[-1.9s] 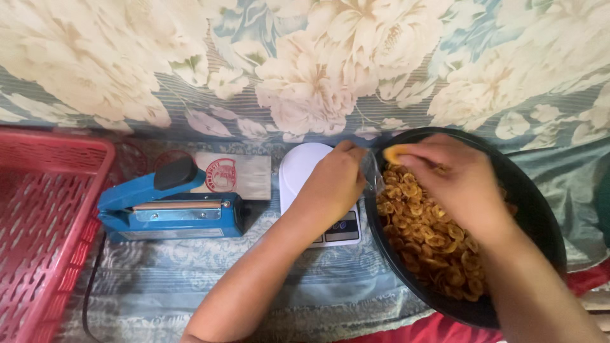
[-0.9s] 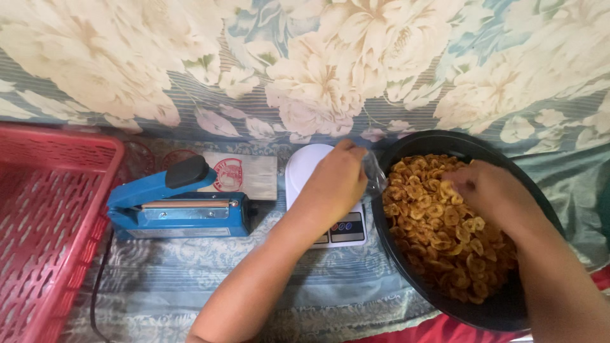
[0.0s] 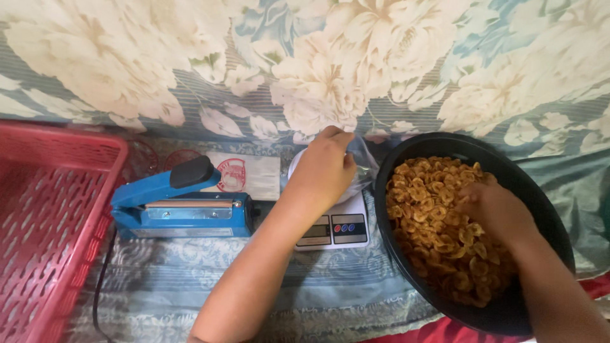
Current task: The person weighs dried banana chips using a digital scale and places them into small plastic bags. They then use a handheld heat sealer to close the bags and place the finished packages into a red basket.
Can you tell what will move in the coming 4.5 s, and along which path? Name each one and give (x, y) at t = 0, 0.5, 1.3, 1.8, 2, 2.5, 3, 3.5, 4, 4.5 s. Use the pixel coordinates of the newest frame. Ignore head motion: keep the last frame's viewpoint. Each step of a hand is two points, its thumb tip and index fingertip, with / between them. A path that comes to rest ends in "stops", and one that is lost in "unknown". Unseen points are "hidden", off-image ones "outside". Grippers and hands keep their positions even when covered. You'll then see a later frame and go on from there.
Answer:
small clear plastic bag: (362, 160) (375, 169) (393, 188) (397, 195) (399, 193) (398, 186) (407, 186) (369, 158) (368, 157) (389, 179)
banana chip: hidden (376, 157) (391, 163) (402, 166) (402, 170) (406, 167) (427, 167) (418, 165) (411, 157) (405, 148)
left hand: (348, 156)/(353, 135) (360, 170)/(368, 150) (383, 174)/(386, 166) (396, 176)/(401, 168) (400, 182)/(404, 176) (389, 173)/(394, 164) (422, 182)/(418, 171) (413, 178)/(416, 168) (415, 185)/(417, 172) (391, 160)/(395, 150)
right hand: (460, 207)/(461, 196) (390, 155)/(386, 134) (430, 186)/(423, 161) (410, 181)/(404, 156) (409, 181)/(405, 158) (412, 168)/(403, 150) (442, 175)/(436, 154) (424, 172)/(421, 156) (423, 174)/(420, 159) (437, 162)/(434, 140)

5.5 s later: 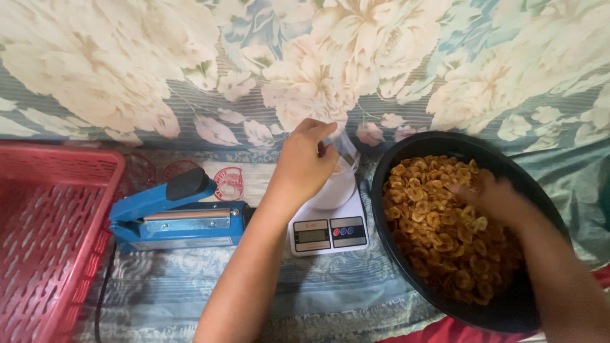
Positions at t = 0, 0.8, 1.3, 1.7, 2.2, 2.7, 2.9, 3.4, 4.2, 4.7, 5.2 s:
small clear plastic bag: (343, 152) (345, 153) (358, 163) (357, 159) (353, 157) (353, 160) (334, 148) (335, 147) (336, 148) (335, 139) (341, 129)
left hand: (330, 148)/(334, 126) (331, 150)/(338, 128) (345, 161)/(351, 140) (343, 161)/(350, 138) (342, 155)/(347, 133) (338, 159)/(344, 138) (321, 146)/(326, 124) (322, 147)/(325, 124) (323, 144)/(327, 123) (322, 135)/(325, 112) (328, 123)/(333, 97)
right hand: (448, 189)/(480, 167) (463, 199)/(452, 176) (432, 171)/(419, 160) (381, 140)/(373, 124) (451, 212)/(459, 203) (362, 148)/(356, 127) (362, 166)/(364, 155) (359, 188)/(359, 185) (395, 130)/(399, 125) (459, 217)/(457, 199) (457, 179)/(457, 170)

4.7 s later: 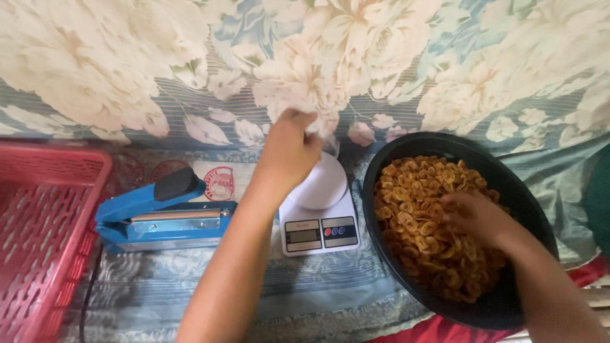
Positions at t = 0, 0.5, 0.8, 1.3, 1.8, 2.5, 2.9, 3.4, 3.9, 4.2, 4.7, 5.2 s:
small clear plastic bag: (326, 139) (331, 129) (323, 151) (336, 158) (331, 151) (343, 162) (333, 152) (332, 152) (345, 158) (335, 154) (340, 154) (347, 155)
left hand: (312, 135)/(315, 112) (318, 123)/(323, 97) (309, 149)/(315, 127) (324, 156)/(332, 134) (317, 148)/(322, 127) (331, 156)/(338, 135) (319, 151)/(325, 132) (317, 148)/(323, 129) (332, 158)/(338, 136) (322, 149)/(328, 129) (328, 150)/(333, 127) (333, 155)/(340, 132)
right hand: (448, 217)/(446, 199) (447, 179)/(446, 171) (449, 178)/(446, 168) (363, 148)/(364, 133) (416, 145)/(410, 143) (389, 152)/(386, 140) (401, 151)/(406, 144) (448, 198)/(442, 188) (347, 145)/(346, 131) (431, 205)/(433, 193) (458, 193)/(457, 188) (360, 145)/(356, 131)

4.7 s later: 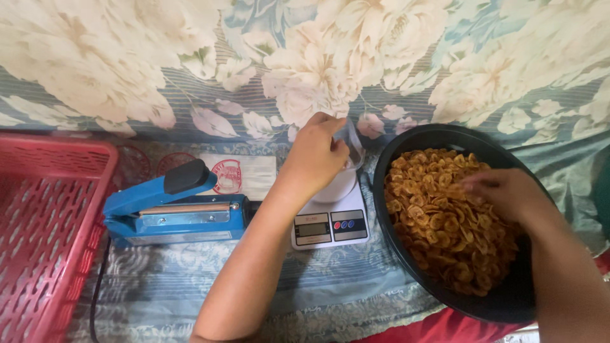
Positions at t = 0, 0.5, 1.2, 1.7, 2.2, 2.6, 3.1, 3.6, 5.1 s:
small clear plastic bag: (351, 147) (359, 147) (345, 140) (346, 142) (347, 143) (343, 141) (344, 146) (339, 140) (340, 144)
left hand: (339, 142)/(344, 119) (344, 148)/(351, 124) (333, 137)/(336, 114) (333, 137)/(336, 113) (335, 138)/(339, 117) (332, 139)/(335, 118) (334, 140)/(337, 117) (324, 135)/(331, 113) (332, 137)/(331, 116)
right hand: (468, 187)/(466, 182) (373, 137)/(369, 123) (466, 167)/(472, 150) (474, 194)/(479, 179) (443, 176)/(446, 161) (450, 182)/(453, 169) (421, 148)/(418, 139) (411, 125)/(412, 117) (347, 128)/(345, 118)

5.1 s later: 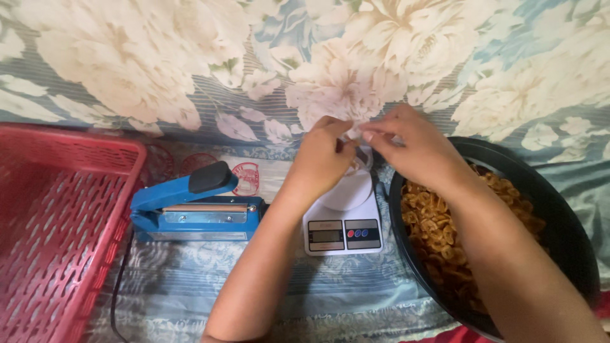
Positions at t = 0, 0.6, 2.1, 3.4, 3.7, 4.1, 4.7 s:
small clear plastic bag: (358, 152) (353, 146) (359, 149) (357, 150) (379, 154) (378, 157) (362, 151)
banana chip: hidden hidden hidden hidden (417, 140) (387, 120) (399, 132)
left hand: (351, 145)/(351, 124) (342, 140)/(345, 116) (348, 144)/(355, 125) (345, 142)/(351, 123) (368, 150)/(376, 127) (382, 137)/(386, 124) (388, 153)/(393, 133)
right hand: (367, 137)/(366, 127) (472, 219)/(468, 203) (437, 196)/(443, 187) (451, 172)/(451, 171) (428, 136)/(422, 129) (399, 129)/(392, 111) (407, 138)/(398, 121)

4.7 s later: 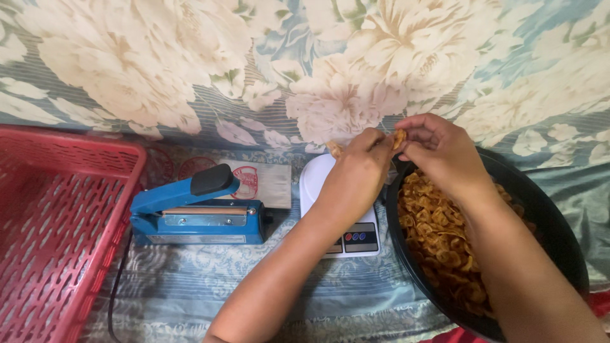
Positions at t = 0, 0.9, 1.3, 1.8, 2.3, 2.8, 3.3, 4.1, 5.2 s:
small clear plastic bag: (362, 157) (361, 152) (355, 156) (354, 160) (349, 157) (360, 132) (368, 144) (375, 160) (367, 154)
banana chip: (398, 139) (376, 132) (351, 145) hidden hidden hidden hidden hidden hidden
left hand: (388, 159)/(393, 140) (352, 148)/(361, 129) (346, 146)/(349, 126) (346, 145)/(347, 126) (338, 147)/(342, 129) (345, 128)/(351, 105) (352, 135)/(361, 113) (361, 158)/(368, 135) (352, 152)/(360, 133)
right hand: (406, 145)/(397, 128) (386, 133)/(386, 126) (367, 138)/(367, 128) (365, 140)/(352, 118) (399, 149)/(390, 134) (447, 238)/(464, 196) (470, 197)/(463, 191) (442, 169)/(447, 165) (461, 163)/(459, 153)

